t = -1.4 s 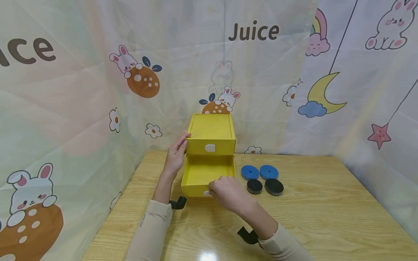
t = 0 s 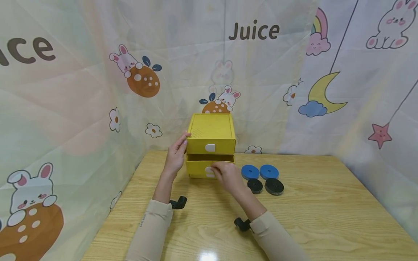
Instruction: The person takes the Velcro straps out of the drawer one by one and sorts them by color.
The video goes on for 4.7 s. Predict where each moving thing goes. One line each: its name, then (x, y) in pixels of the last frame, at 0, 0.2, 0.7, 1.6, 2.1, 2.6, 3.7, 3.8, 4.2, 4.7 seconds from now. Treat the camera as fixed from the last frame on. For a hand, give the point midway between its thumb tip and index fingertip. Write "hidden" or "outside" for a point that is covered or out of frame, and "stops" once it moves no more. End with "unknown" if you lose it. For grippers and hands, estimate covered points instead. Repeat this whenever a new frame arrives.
right hand: (212, 169) (212, 166) (213, 163) (213, 162) (215, 163) (216, 170) (213, 177) (213, 177) (213, 179) (214, 185)

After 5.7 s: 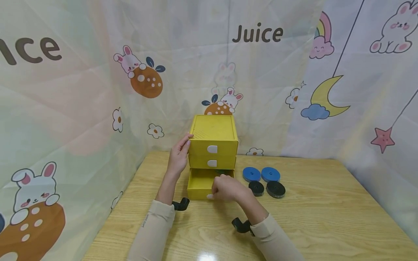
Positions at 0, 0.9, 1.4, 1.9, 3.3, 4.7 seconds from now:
small green Velcro roll: hidden (209, 173) (209, 173) (209, 173) (208, 183) (258, 182)
right hand: (215, 201) (215, 216) (210, 204) (209, 182) (208, 187) (257, 184)

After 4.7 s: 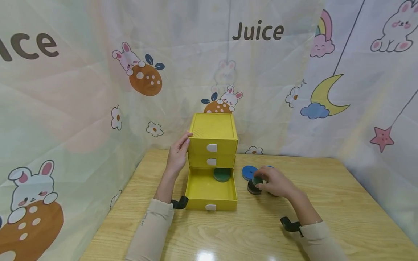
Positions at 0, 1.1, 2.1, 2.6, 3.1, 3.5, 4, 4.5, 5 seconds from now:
small green Velcro roll: (257, 181) (283, 204) stops
large green Velcro roll: (222, 174) (222, 174) (222, 174) (222, 174) (221, 174) (220, 174) (219, 177) (218, 186) (218, 187)
right hand: (256, 182) (281, 205) (239, 175) (229, 179) (222, 181) (220, 181) (220, 185) (217, 192) (219, 194)

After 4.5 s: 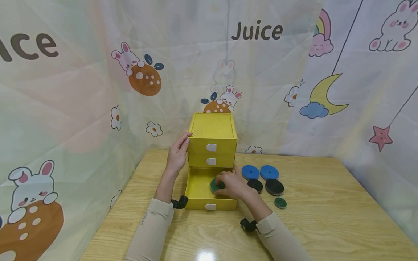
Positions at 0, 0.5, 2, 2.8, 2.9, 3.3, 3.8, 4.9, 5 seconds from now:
large green Velcro roll: (217, 186) (217, 186) (237, 176) (257, 194) (258, 197) (259, 203) stops
right hand: (217, 191) (219, 193) (238, 183) (261, 202) (262, 204) (263, 209) (262, 207) (220, 202) (218, 204)

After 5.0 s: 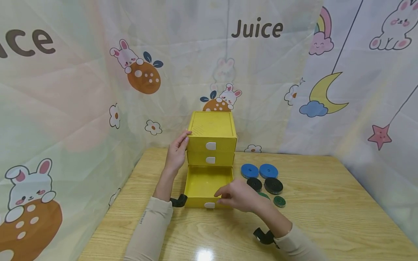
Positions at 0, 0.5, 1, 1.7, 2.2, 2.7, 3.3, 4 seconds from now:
yellow plastic drawer with white handle: (210, 191) (209, 191) (208, 190) (207, 187) (207, 185) (207, 181) (207, 177) hidden
right hand: (217, 203) (213, 209) (211, 205) (212, 198) (212, 193) (214, 187) (214, 180) unknown

